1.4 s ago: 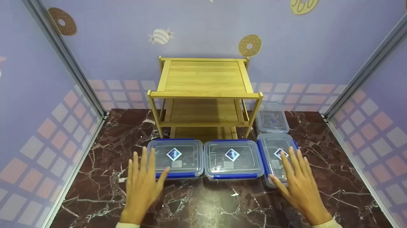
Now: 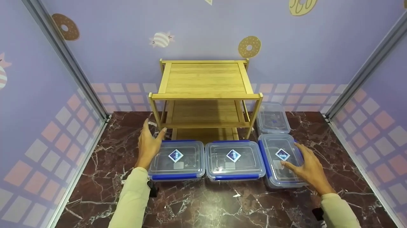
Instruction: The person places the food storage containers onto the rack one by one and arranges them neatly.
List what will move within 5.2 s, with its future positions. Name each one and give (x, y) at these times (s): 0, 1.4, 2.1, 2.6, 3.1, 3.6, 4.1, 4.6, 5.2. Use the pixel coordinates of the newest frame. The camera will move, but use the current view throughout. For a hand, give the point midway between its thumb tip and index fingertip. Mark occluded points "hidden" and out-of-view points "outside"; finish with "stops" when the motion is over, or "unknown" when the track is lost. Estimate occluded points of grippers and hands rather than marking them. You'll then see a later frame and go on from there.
deep clear container with blue clips: (283, 160) (284, 160) (285, 162) (286, 162) (288, 163) (290, 164) (293, 162) (287, 159) (273, 158)
left hand: (154, 121) (162, 119) stops
right hand: (286, 151) (291, 152) (295, 155) (296, 155) (299, 157) (303, 158) (308, 157) (303, 154) (289, 152)

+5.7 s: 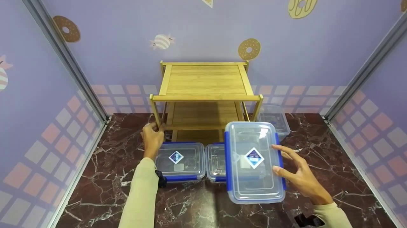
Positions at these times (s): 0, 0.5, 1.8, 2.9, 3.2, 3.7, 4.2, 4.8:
deep clear container with blue clips: (254, 162) (231, 157) (198, 107) (193, 93) (193, 92) (193, 91) (190, 87) (187, 80)
right hand: (272, 154) (250, 148) (217, 102) (210, 84) (208, 82) (206, 89) (206, 87) (200, 85)

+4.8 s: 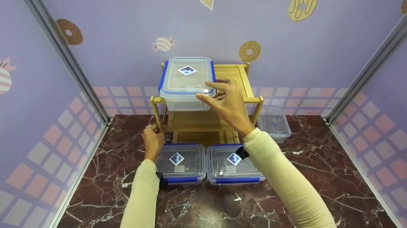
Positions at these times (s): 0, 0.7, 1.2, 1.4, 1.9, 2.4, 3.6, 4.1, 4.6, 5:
right hand: (200, 87) (204, 82) (201, 84) (201, 84) (205, 88) (220, 117) (284, 134) (286, 129) stops

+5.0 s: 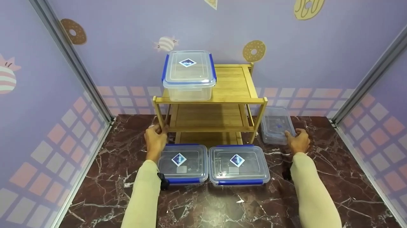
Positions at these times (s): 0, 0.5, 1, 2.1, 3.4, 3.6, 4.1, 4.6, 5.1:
clear container with small blue valve: (277, 125) (275, 126) (273, 126) (269, 128) (270, 134) (270, 134) (271, 134) (274, 136) (280, 139)
right hand: (289, 128) (287, 129) (283, 129) (277, 129) (275, 135) (276, 133) (278, 133) (283, 135) (291, 137)

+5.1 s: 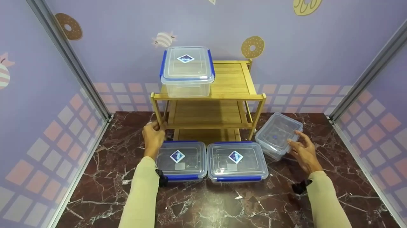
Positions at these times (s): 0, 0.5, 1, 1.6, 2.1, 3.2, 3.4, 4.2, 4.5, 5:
clear container with small blue valve: (279, 135) (288, 136) (295, 135) (290, 133) (269, 122) (247, 92) (246, 90) (243, 86) (244, 86) (243, 82)
right hand: (289, 133) (301, 137) (310, 140) (308, 138) (290, 125) (265, 90) (264, 85) (260, 75) (257, 85) (256, 83)

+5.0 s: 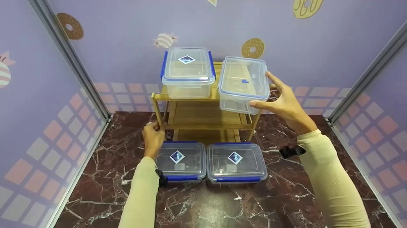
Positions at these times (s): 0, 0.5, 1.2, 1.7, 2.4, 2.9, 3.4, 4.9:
clear container with small blue valve: (243, 84) (242, 79) (240, 75) stops
right hand: (256, 85) (257, 83) (256, 79) (258, 80) (268, 113) (258, 134) (251, 140) (248, 147)

